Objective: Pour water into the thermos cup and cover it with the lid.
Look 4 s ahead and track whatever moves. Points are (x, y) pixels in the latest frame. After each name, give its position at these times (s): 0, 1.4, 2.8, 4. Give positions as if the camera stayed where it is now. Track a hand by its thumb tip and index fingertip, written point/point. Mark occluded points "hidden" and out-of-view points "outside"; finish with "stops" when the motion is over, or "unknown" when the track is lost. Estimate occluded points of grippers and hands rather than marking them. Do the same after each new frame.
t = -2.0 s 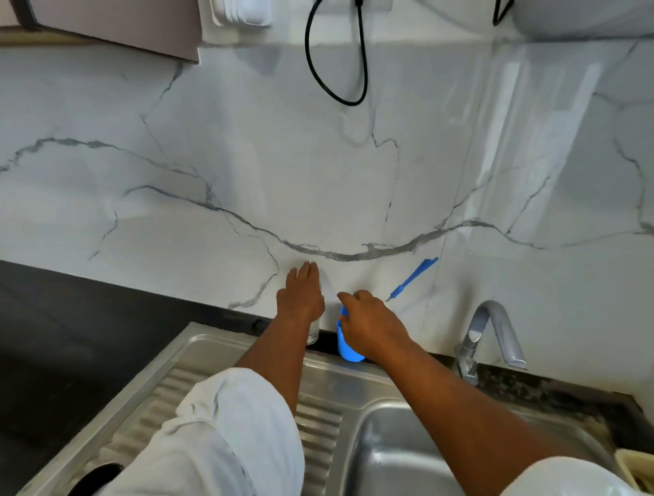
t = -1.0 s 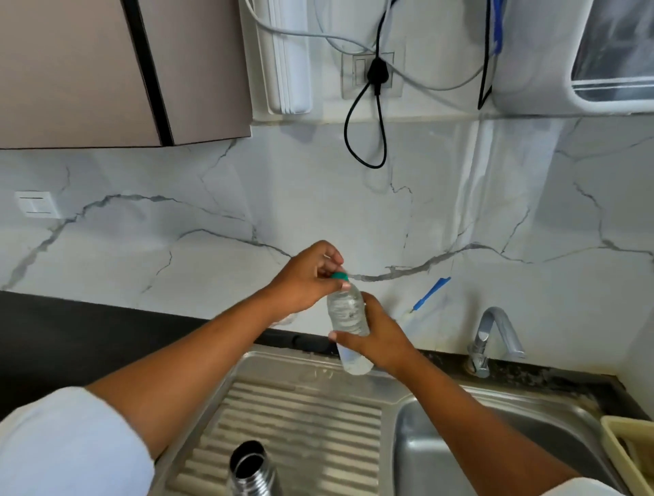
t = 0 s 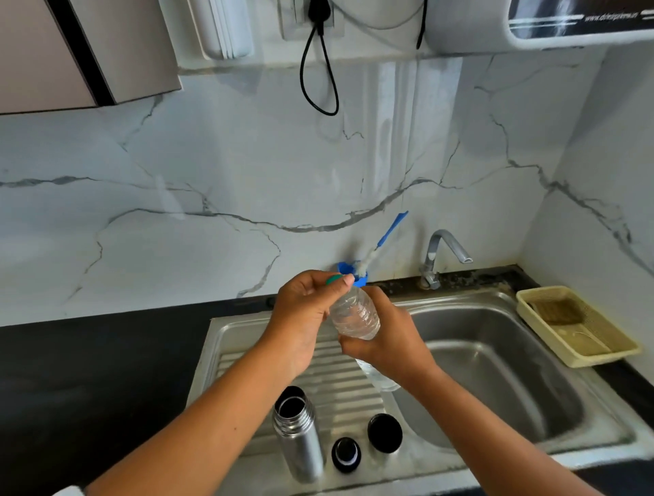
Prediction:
clear plastic water bottle: (362, 329) (350, 382) (365, 364) (364, 355)
left hand: (354, 280)/(343, 282) (268, 356)/(276, 360) (271, 365)/(281, 372) (265, 367)/(273, 374)
right hand: (339, 340)/(351, 301) (338, 407)/(330, 351) (359, 395)/(323, 349) (364, 385)/(322, 343)

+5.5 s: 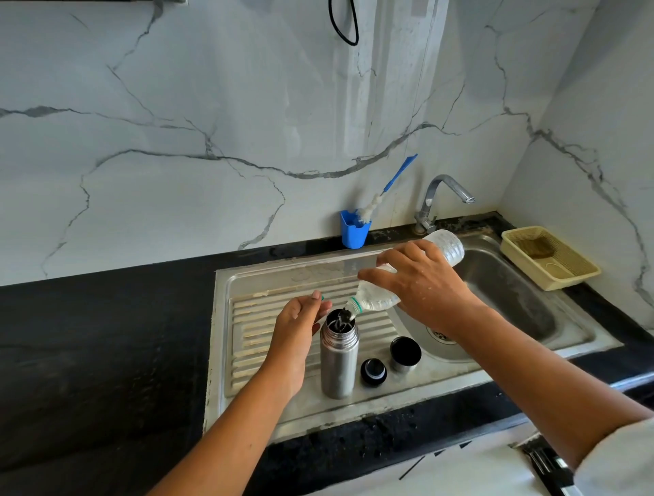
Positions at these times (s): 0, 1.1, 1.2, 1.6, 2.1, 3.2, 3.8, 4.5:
clear plastic water bottle: (407, 273) (408, 269) (409, 267) (409, 264) (407, 260) (400, 242) (393, 235) (377, 268)
green bottle cap: (322, 298) (324, 297) (325, 297) hidden hidden hidden (321, 296) (311, 267)
left hand: (319, 294)/(324, 302) (320, 295)/(327, 302) (320, 294)/(327, 303) (320, 295)/(326, 303) (319, 296)/(324, 303) (319, 294)/(324, 300) (316, 292)/(322, 298) (314, 270)/(314, 269)
right hand: (401, 294)/(365, 267) (400, 293)/(366, 265) (400, 290)/(366, 265) (400, 285)/(365, 263) (400, 282)/(363, 261) (395, 269)/(356, 257) (386, 261)/(348, 256) (369, 291)/(364, 240)

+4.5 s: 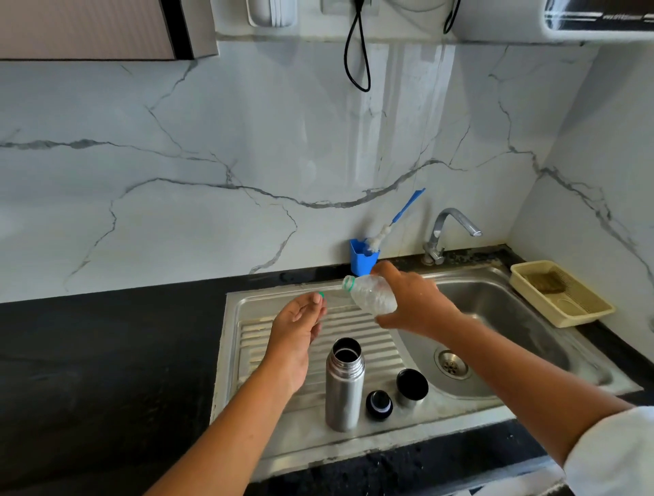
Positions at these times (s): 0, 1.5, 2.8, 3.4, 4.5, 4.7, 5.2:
clear plastic water bottle: (383, 298) (358, 283) (295, 252) (297, 248) (297, 254) stops
green bottle cap: (320, 295) (316, 242) (288, 225) (293, 221) (296, 227) stops
black thermos stopper: (379, 405) (379, 405) (379, 405) (379, 405) (379, 405) (374, 405) (379, 353)
left hand: (323, 298)/(322, 296) (311, 251)/(318, 242) (291, 229)/(280, 219) (302, 256)/(286, 228) (364, 393)/(341, 335) (366, 406)/(343, 342) (361, 401)/(340, 342)
right hand: (375, 320)/(372, 271) (337, 279)/(324, 265) (329, 279)/(329, 262) (322, 270)/(326, 243) (387, 418)/(370, 376) (386, 426)/(370, 390) (379, 374)/(374, 334)

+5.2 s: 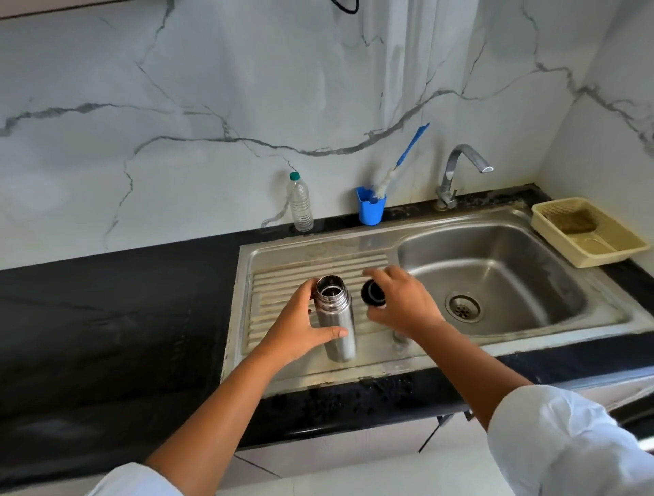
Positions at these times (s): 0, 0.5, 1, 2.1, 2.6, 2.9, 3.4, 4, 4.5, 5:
black thermos stopper: (374, 294) (330, 266) (333, 283) (331, 293) (328, 289) (332, 290) (328, 288) (325, 287) (326, 287) (330, 293)
left hand: (346, 332)/(327, 280) (341, 323)/(326, 287) (340, 319)/(327, 286) (341, 323)/(326, 290) (342, 321)/(326, 291) (342, 321)/(325, 292) (341, 321)/(329, 295) (348, 326)/(335, 302) (348, 328)/(335, 296) (347, 353)/(314, 290)
right hand: (368, 310)/(365, 274) (328, 276)/(328, 253) (336, 299)/(313, 264) (298, 285)/(341, 279) (297, 289)/(348, 283) (335, 305)/(317, 280) (315, 308)/(329, 273) (307, 289)/(335, 274) (303, 298)/(345, 280) (396, 342)/(392, 302)

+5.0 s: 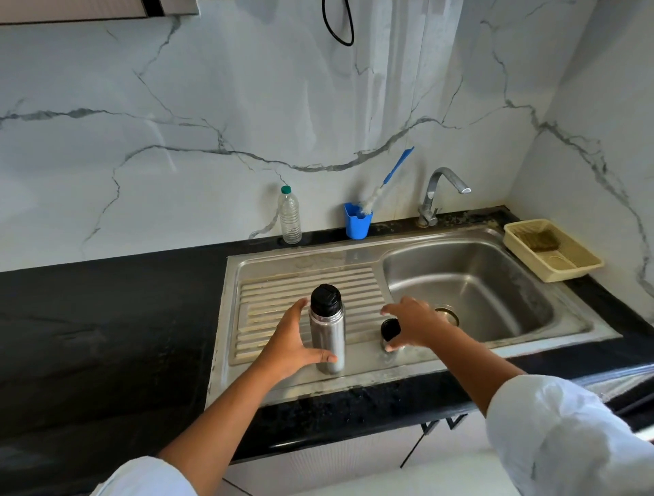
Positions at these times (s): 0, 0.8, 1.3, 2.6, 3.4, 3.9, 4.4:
steel cup-shaped thermos lid: (391, 333) (374, 292) (332, 283) (324, 302) stops
left hand: (342, 360)/(307, 299) (345, 350)/(318, 297) (340, 339)/(325, 301) (340, 338)/(323, 309) (339, 337)/(325, 310) (344, 346)/(333, 306) (347, 342)/(331, 310)
right hand: (385, 350)/(381, 312) (364, 296)/(373, 278) (337, 299)/(318, 265) (304, 308)/(323, 284) (307, 308)/(319, 279) (318, 327)/(302, 285) (306, 321)/(315, 290)

